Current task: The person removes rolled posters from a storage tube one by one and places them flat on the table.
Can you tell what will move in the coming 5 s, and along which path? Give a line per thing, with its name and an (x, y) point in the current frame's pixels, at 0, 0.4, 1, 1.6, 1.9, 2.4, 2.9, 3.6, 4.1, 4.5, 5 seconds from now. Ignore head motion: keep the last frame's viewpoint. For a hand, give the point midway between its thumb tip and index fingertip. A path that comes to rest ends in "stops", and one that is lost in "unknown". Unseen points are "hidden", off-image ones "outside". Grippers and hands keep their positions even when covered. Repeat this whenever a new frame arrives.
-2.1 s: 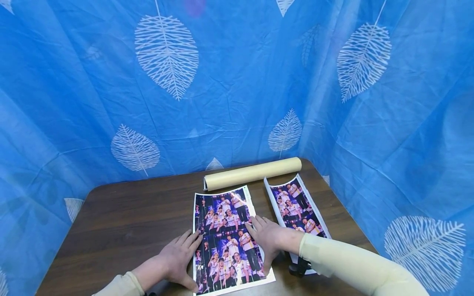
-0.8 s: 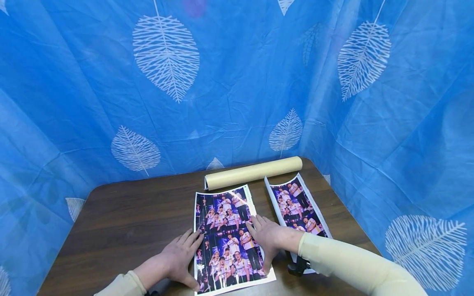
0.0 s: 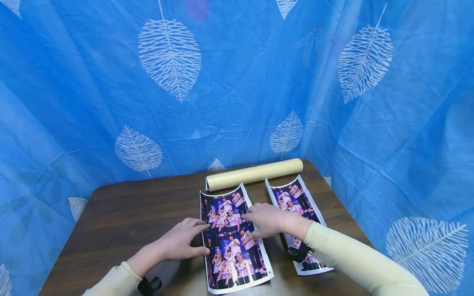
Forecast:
white-backed poster with two group photos: hidden hidden hidden hidden hidden (206, 185) (204, 186) (200, 187) (198, 187) stops
left hand: (210, 238) (209, 206) (203, 180) (208, 182) (208, 183) (209, 183) (203, 184) (195, 186) (191, 187) (189, 188) (184, 189)
right hand: (247, 227) (234, 202) (219, 178) stops

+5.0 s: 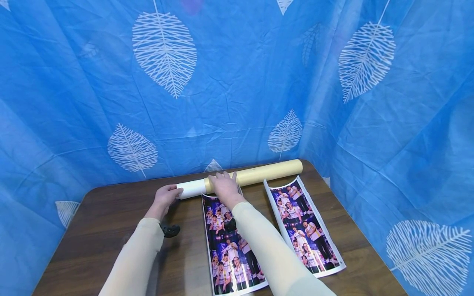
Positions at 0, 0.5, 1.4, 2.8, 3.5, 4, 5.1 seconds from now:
white-backed poster with two group photos: (191, 189) (188, 190) (182, 191) (162, 193) (155, 195) (155, 188) (172, 159)
left hand: (180, 189) (174, 189) (160, 192) (119, 196) (106, 197) (106, 187) (118, 142)
right hand: (214, 181) (214, 181) (214, 181) (213, 181) (212, 181) (214, 178) (188, 164)

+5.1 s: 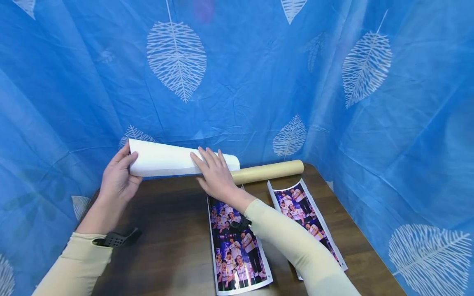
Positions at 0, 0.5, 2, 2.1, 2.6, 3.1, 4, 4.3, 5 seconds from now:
white-backed poster with two group photos: (181, 160) (191, 163) (182, 213) (179, 219) (165, 237) (167, 243) (162, 242) stops
left hand: (132, 144) (156, 146) (154, 203) (151, 208) (144, 225) (148, 232) (140, 237) (139, 237) (137, 231)
right hand: (196, 165) (214, 160) (207, 194) (205, 201) (191, 222) (195, 230) (189, 231) (191, 233) (191, 228)

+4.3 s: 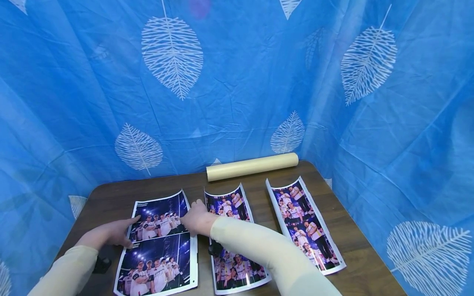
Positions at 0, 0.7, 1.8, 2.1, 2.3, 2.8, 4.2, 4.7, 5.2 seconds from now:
left hand: (137, 234) (135, 227) (135, 225) (136, 226) (136, 226) (136, 229) (132, 268) stops
right hand: (188, 230) (189, 225) (190, 220) (191, 221) (192, 222) (187, 224) (186, 258) stops

